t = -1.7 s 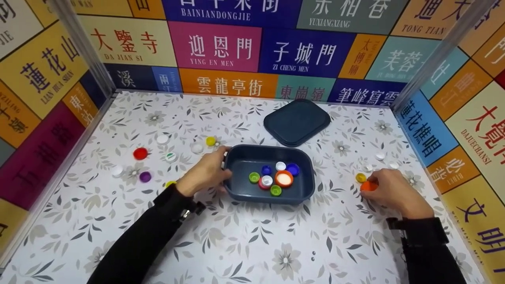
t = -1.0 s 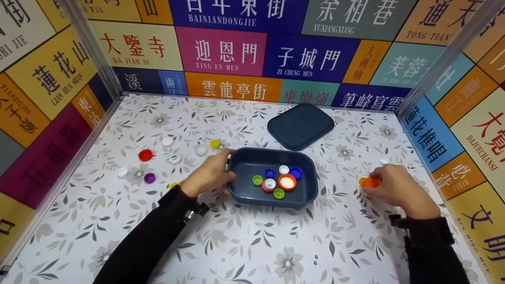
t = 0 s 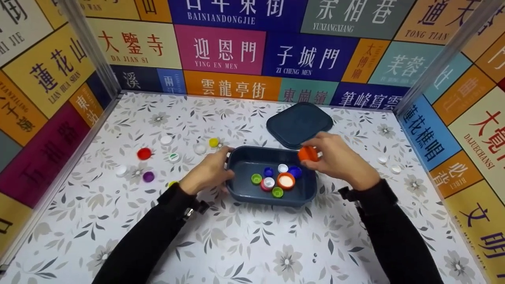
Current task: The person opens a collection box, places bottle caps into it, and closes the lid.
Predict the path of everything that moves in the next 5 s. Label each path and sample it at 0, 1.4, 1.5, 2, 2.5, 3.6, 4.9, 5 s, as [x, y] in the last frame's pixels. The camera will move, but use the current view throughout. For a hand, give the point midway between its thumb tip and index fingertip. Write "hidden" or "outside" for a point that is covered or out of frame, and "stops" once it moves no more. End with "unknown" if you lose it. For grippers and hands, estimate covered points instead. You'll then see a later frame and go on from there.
orange bottle cap: [308, 155] [248, 169] stops
right hand: [307, 152] [253, 168] [253, 167] [255, 163] [267, 152] [346, 148] [366, 164] [366, 164]

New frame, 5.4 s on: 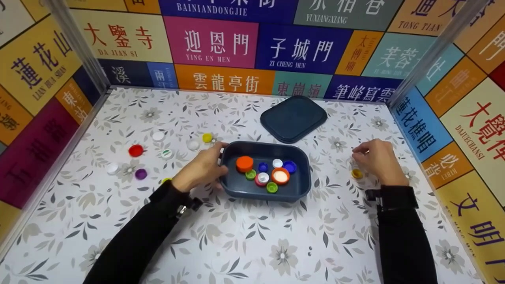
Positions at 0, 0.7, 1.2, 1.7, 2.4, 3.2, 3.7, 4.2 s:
white bottle cap: hidden [335, 147] [314, 147] [288, 155] [281, 160] stops
right hand: [356, 151] [334, 143] [313, 144] [288, 153] [282, 159] [286, 154] [300, 144] [331, 143]

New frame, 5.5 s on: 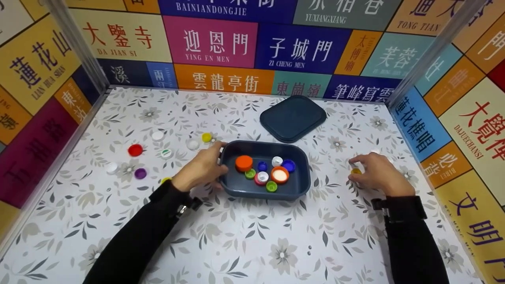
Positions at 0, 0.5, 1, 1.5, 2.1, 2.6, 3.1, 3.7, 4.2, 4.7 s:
amber yellow bottle cap: [356, 172] [355, 168] [351, 168] [342, 162] [318, 152] [289, 160] [274, 179] [271, 183] stops
right hand: [353, 166] [355, 169] [349, 167] [342, 158] [319, 150] [289, 159] [276, 178] [275, 178] [280, 165] [297, 142]

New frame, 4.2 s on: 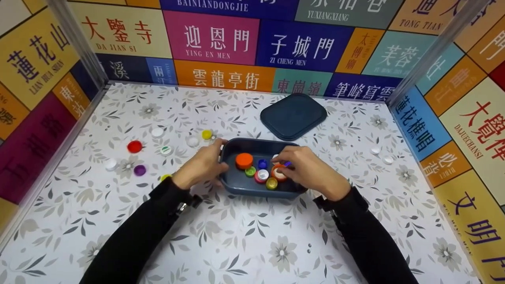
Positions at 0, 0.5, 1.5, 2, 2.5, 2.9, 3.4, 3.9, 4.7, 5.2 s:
white bottle cap: [376, 150] [376, 150] hidden hidden hidden hidden [357, 145] [341, 143] [306, 147] [281, 167]
right hand: [280, 163] [298, 140] [354, 132] [365, 138] [367, 143] [365, 144] [359, 144] [342, 139] [306, 144] [281, 166]

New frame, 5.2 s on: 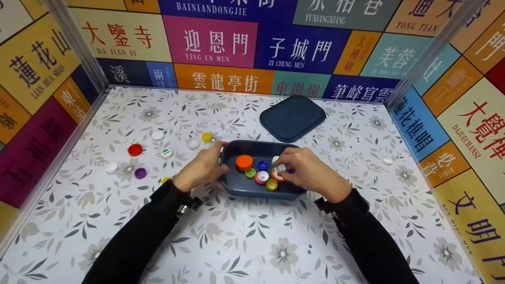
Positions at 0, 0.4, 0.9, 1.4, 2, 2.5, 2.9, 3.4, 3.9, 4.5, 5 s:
white bottle cap: [281, 168] [273, 179] stops
right hand: [281, 167] [274, 179] [275, 176] [278, 170] [303, 143] [334, 130] [355, 133] [374, 142] [374, 147] [373, 154] [366, 146]

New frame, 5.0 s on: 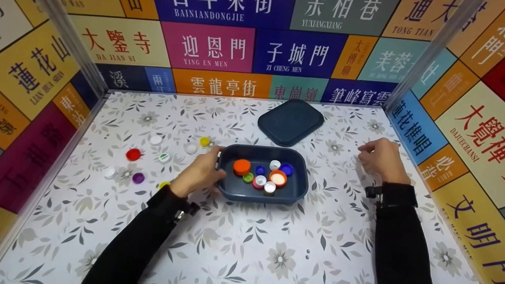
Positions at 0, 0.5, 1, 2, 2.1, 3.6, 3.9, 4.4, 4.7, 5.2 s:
white bottle cap: hidden [345, 148] [316, 151] [267, 177] [265, 176] [261, 178] stops
left hand: [229, 158] [229, 158] [230, 158] [229, 158] [229, 158] [229, 158] [230, 158] [230, 158] [231, 157] [225, 148]
right hand: [364, 150] [345, 144] [317, 148] [268, 174] [267, 174] [281, 151] [302, 147] [301, 162] stops

